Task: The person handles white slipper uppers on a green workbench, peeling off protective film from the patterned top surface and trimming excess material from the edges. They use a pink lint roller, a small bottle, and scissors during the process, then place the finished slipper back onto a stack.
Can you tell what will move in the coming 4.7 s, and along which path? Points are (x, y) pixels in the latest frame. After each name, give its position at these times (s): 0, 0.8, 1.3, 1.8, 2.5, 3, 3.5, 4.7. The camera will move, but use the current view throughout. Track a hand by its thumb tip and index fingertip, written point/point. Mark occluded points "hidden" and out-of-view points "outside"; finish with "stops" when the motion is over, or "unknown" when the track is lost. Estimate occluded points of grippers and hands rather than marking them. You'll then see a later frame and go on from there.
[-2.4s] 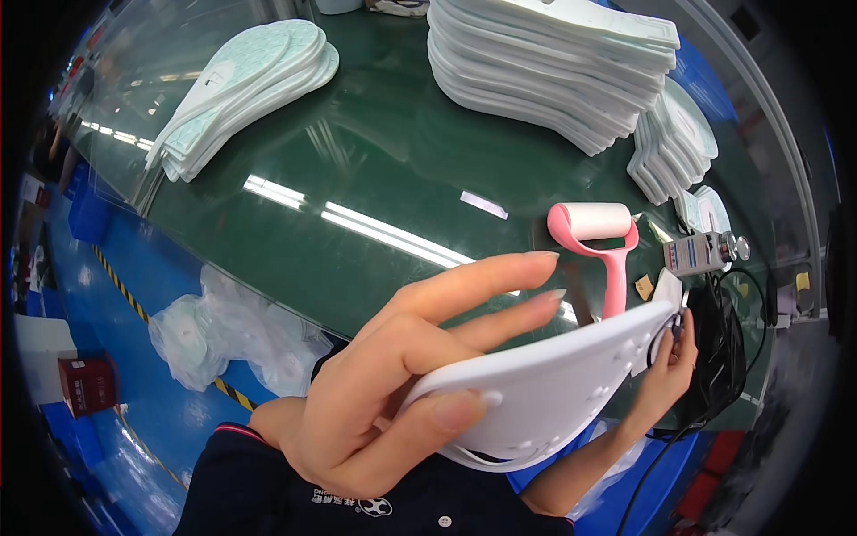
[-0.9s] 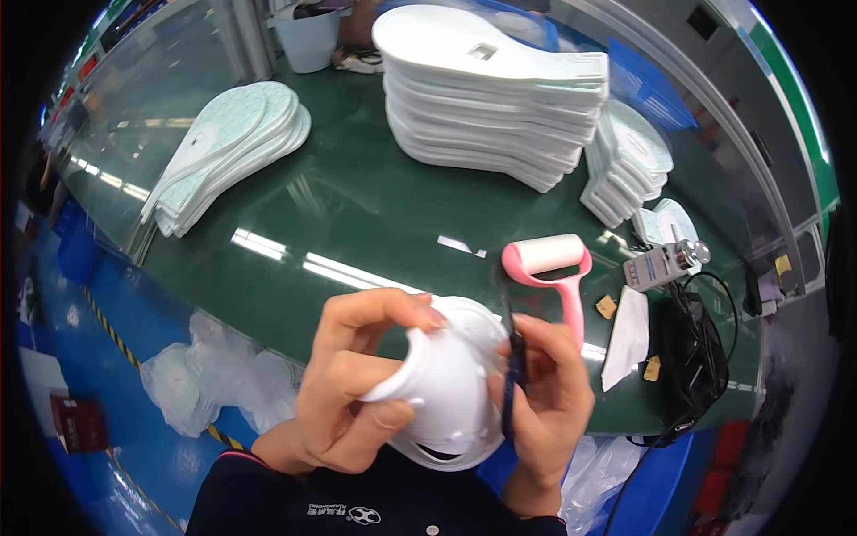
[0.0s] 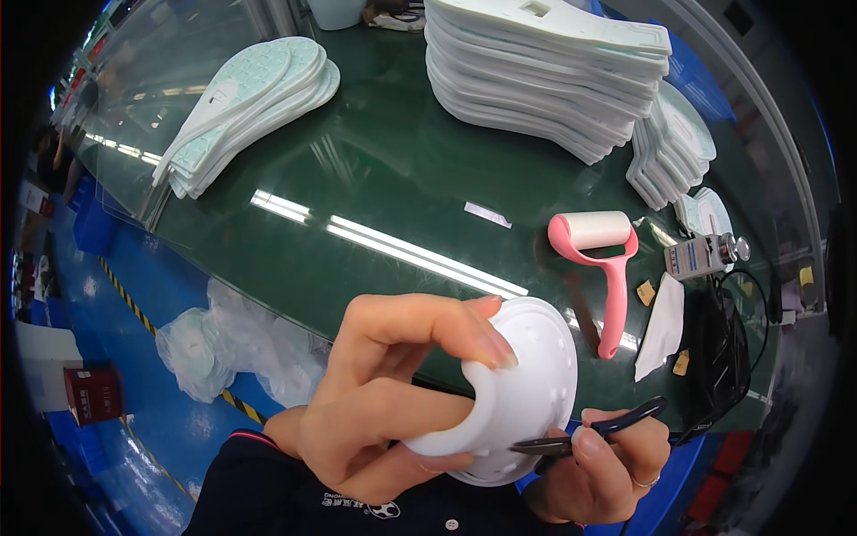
black scissors: (589, 431) (583, 431) (586, 433) (581, 432) (614, 441) (584, 441) (583, 436) (578, 426)
left hand: (471, 444)/(472, 428) (456, 447)/(449, 428) (453, 440)/(452, 422) (441, 425)/(441, 422) (451, 432)/(453, 422) (456, 444)/(452, 433) (460, 439)/(458, 435) (462, 434)/(454, 425)
right hand: (546, 423)/(587, 431) (546, 420)/(577, 433) (571, 430)/(567, 435) (568, 430)/(561, 433) (575, 423)/(627, 431) (542, 429)/(583, 437) (538, 428)/(580, 433) (561, 425)/(577, 423)

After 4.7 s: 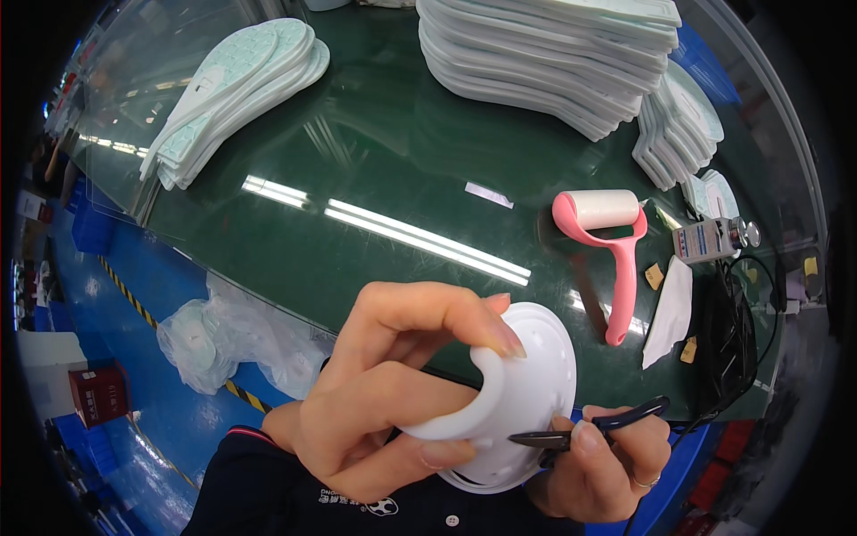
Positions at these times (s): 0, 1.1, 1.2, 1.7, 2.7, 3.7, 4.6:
white slipper upper with mint pattern: (520, 393) (522, 395) (526, 397) (537, 402) (532, 402) (543, 412) (551, 368)
black scissors: (589, 427) (591, 437) (596, 440) (624, 447) (599, 446) (657, 407) (680, 336)
left hand: (462, 446)/(453, 433) (462, 457)/(450, 442) (462, 455)/(451, 442) (466, 456)/(455, 445) (468, 461)/(461, 443) (467, 462)/(463, 452) (467, 434)/(497, 371)
right hand: (571, 423)/(589, 425) (555, 429)/(591, 439) (557, 431)/(589, 438) (595, 424)/(638, 441) (581, 435)/(587, 446) (641, 391)/(688, 366) (653, 396)/(623, 294)

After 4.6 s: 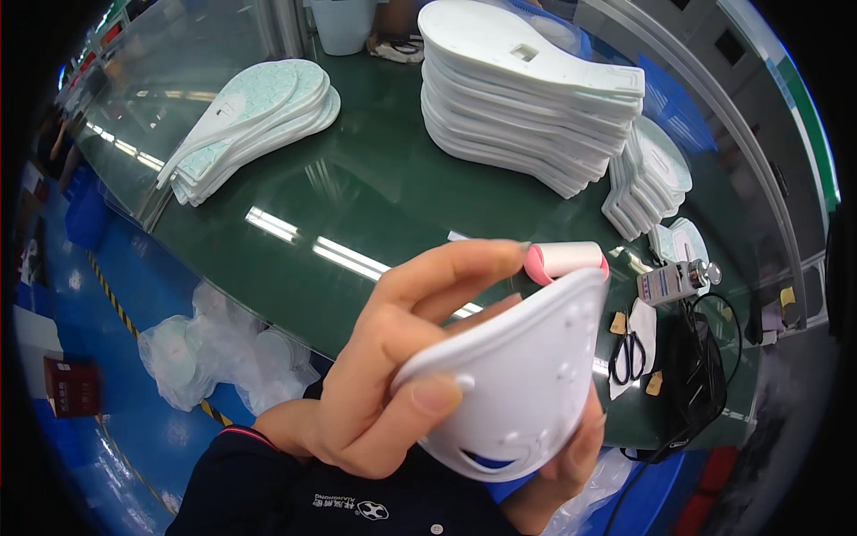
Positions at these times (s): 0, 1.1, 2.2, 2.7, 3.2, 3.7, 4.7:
white slipper upper with mint pattern: (516, 375) (571, 411) (549, 420) (504, 374) (502, 389) (460, 400) (495, 404)
left hand: (455, 392)/(473, 355) (465, 452)/(481, 405) (478, 454)/(472, 398) (445, 484)/(449, 400) (458, 504)/(462, 427) (457, 495)/(442, 427) (468, 477)/(467, 418)
right hand: (606, 406)/(583, 329) (604, 456)/(637, 390) (591, 441)/(620, 364) (546, 356)/(561, 298) (504, 460)/(507, 390) (487, 448)/(478, 396) (501, 442)/(512, 403)

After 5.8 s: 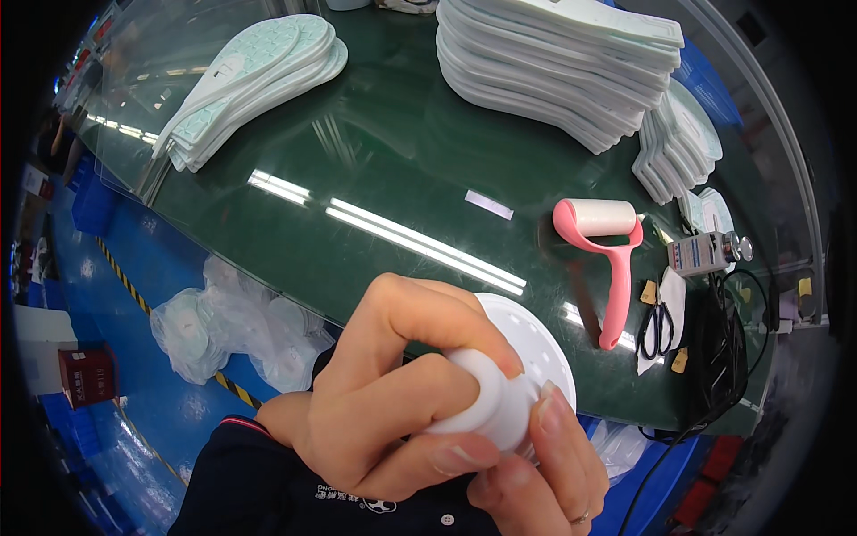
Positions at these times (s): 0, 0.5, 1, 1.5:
white slipper upper with mint pattern: (512, 386) (481, 357) (592, 280) (650, 279)
left hand: (462, 488)/(473, 408) outside/(446, 365) (546, 290)/(457, 43) (505, 377)/(517, 252)
right hand: (489, 466)/(517, 453) (446, 493)/(528, 394) (647, 382)/(617, 315) (717, 393)/(703, 314)

